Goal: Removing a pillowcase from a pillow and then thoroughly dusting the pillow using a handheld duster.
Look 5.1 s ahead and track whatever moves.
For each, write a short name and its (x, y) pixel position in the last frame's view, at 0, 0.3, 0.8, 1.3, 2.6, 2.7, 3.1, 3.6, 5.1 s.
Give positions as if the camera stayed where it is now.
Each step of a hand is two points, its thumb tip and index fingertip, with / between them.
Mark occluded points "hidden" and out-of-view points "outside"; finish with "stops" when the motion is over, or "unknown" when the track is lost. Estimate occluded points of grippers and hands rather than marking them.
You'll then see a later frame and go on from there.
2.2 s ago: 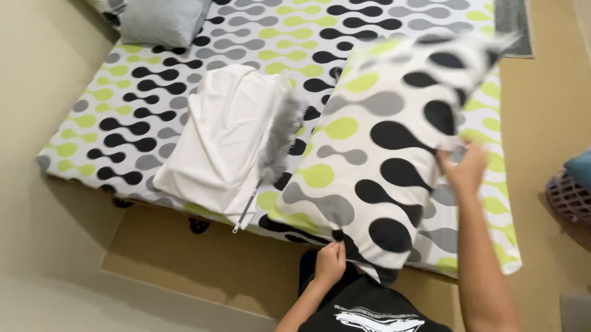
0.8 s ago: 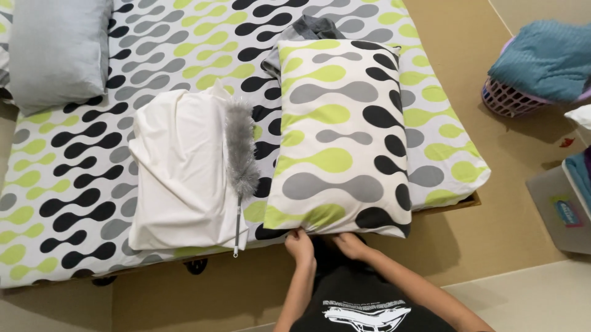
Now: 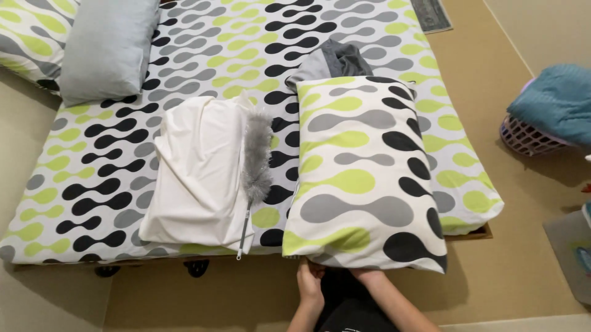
cream pillow: hidden hidden hidden hidden hidden (345, 270) (340, 254) (324, 276) hidden
green, grey and black patterned pillowcase: (362, 173) (381, 169) (393, 175) (371, 185) (371, 193) (367, 190) (370, 177) (365, 190) (350, 190)
left hand: (307, 255)/(320, 261) (316, 243)/(330, 236) (328, 226)/(340, 219) (318, 246)/(322, 240) (332, 246)/(338, 243) (332, 234)/(337, 229) (320, 220)/(318, 215) (306, 267)/(305, 256) (339, 272)/(335, 261)
right hand: (368, 227)/(352, 223) (393, 235)/(373, 229) (409, 242)/(389, 227) (378, 234)/(360, 224) (424, 297)/(404, 282) (431, 309)/(412, 292) (432, 329)/(417, 311) (394, 262)/(388, 253) (399, 258)/(393, 258)

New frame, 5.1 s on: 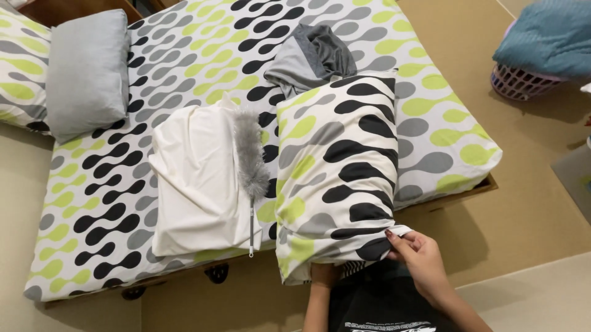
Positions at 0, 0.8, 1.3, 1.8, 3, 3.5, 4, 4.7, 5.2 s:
cream pillow: hidden (361, 252) (356, 265) (362, 257) (335, 208) (305, 230) (299, 229) (295, 219) (302, 249)
green, grey and black patterned pillowcase: (337, 175) (331, 171) (337, 176) (335, 170) (339, 119) (332, 151) (320, 156) (329, 141) (333, 164)
left hand: (343, 257)/(337, 248) (334, 283)/(339, 267) (305, 268)/(312, 276) (279, 256)/(286, 262) (303, 244)/(301, 247) (314, 301)/(318, 292) (313, 266)/(315, 268) (267, 278)/(270, 272) (229, 224)/(228, 232)
right hand: (391, 236)/(386, 237) (395, 201)/(396, 214) (334, 250)/(331, 244) (319, 269)/(321, 266) (327, 137)/(331, 134) (367, 238)/(367, 229) (347, 228)/(363, 242) (389, 154)/(394, 167) (369, 227)/(374, 243)

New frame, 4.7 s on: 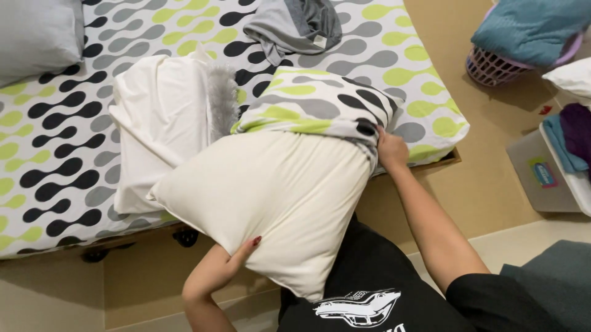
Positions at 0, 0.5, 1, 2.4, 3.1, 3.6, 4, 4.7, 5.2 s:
cream pillow: (282, 184) (284, 217) (280, 210) (278, 178) (281, 180) (286, 184) (287, 190) (274, 180) (274, 173)
green, grey and black patterned pillowcase: (319, 109) (320, 134) (315, 134) (359, 141) (359, 154) (368, 161) (374, 160) (368, 156) (371, 150)
left hand: (255, 238)/(256, 234) (210, 188)/(208, 197) (230, 179)/(229, 188) (284, 207)/(249, 195) (283, 207)/(250, 191) (255, 204)/(204, 203) (226, 200)/(205, 203) (315, 228)/(286, 191) (300, 219)/(299, 189)
right hand: (378, 126)/(381, 140) (351, 198)/(354, 214) (348, 168)/(358, 176) (355, 153)/(362, 133) (371, 150)/(370, 148) (431, 146)/(429, 148) (414, 194)/(437, 201) (397, 167)/(390, 179) (393, 163)/(391, 185)

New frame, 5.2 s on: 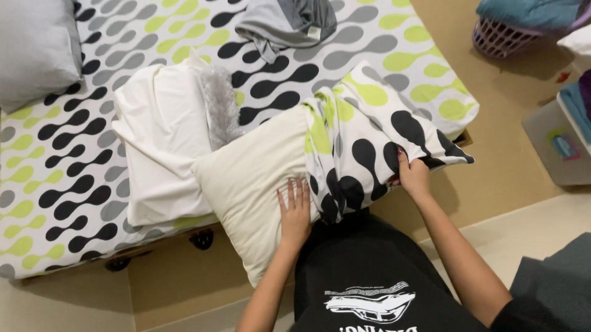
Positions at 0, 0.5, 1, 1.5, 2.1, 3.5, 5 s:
cream pillow: (277, 171) (282, 167) (308, 160) (311, 156) (322, 123) (223, 127) (211, 137)
green, grey and black patterned pillowcase: (374, 138) (384, 143) (401, 116) (384, 124) (384, 107) (485, 103) (359, 192)
left hand: (308, 214)/(303, 185) (306, 196)/(310, 180) (276, 203)/(287, 182) (320, 242)/(323, 206) (312, 122)/(295, 116) (71, 200)/(80, 199) (326, 187)/(342, 179)
right hand: (398, 150)/(398, 172) (364, 190)/(362, 205) (470, 117)/(464, 129) (433, 135)/(433, 138) (403, 125)/(404, 126) (564, 51)/(561, 48) (380, 168)/(389, 161)

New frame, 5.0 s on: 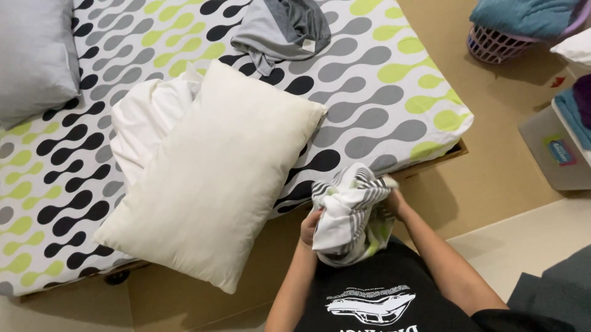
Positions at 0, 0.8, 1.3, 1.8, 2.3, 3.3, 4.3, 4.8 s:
cream pillow: (217, 173) (217, 173) (217, 173) (217, 173) (217, 173) (217, 173) (217, 173) (209, 212)
green, grey and black patterned pillowcase: (353, 212) (397, 157) (328, 154) (354, 194) (380, 161) (355, 175) (345, 177) (292, 22)
left hand: (319, 210)/(335, 201) (295, 191)/(309, 183) (183, 214)/(204, 183) (299, 228)/(309, 228) (252, 211)/(257, 192) (301, 217)/(290, 201) (304, 226)/(301, 215) (249, 225)/(241, 216)
right hand: (374, 187)/(383, 178) (515, 112)/(491, 93) (463, 125)/(453, 102) (427, 198)/(417, 204) (435, 166)/(444, 150) (364, 226)/(353, 220) (367, 156)/(357, 152) (308, 27)/outside

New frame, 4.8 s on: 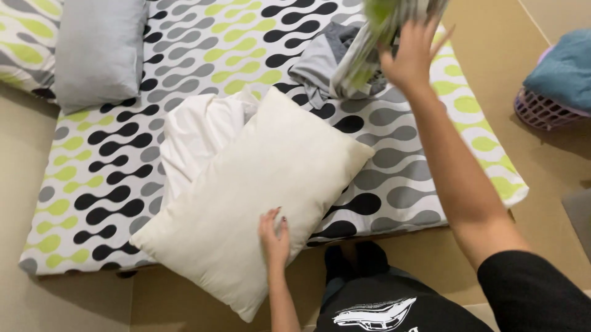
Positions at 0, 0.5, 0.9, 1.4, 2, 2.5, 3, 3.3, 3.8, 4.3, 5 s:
cream pillow: (254, 198) (251, 185) (254, 202) (328, 155) (388, 137) (388, 137) (388, 137) (388, 137) (388, 137) (376, 143) (386, 139)
green, grey and black patterned pillowcase: (383, 37) (362, 65) stops
grey fluffy duster: hidden hidden hidden (270, 123) (270, 123) (270, 160) (296, 133) (408, 108) (298, 209) (452, 103) (310, 139)
left hand: (284, 220)/(278, 210) (220, 261)/(207, 282) (211, 280)/(223, 294) (201, 234)/(217, 236) (295, 215)/(289, 212) (273, 238)/(266, 241) (333, 224)/(341, 235) (342, 210)/(347, 208) (311, 255)/(306, 250) (297, 209)/(285, 208) (311, 229)/(305, 222)
right hand: (379, 48)/(399, 27) (344, 201)/(349, 207) (338, 170)/(340, 179) (434, 77)/(426, 87) (414, 245)/(408, 246) (364, 237)/(357, 235) (345, 202)/(329, 208) (403, 175)/(387, 171) (353, 245)/(348, 234) (431, 173)/(450, 153) (366, 193)/(363, 176)

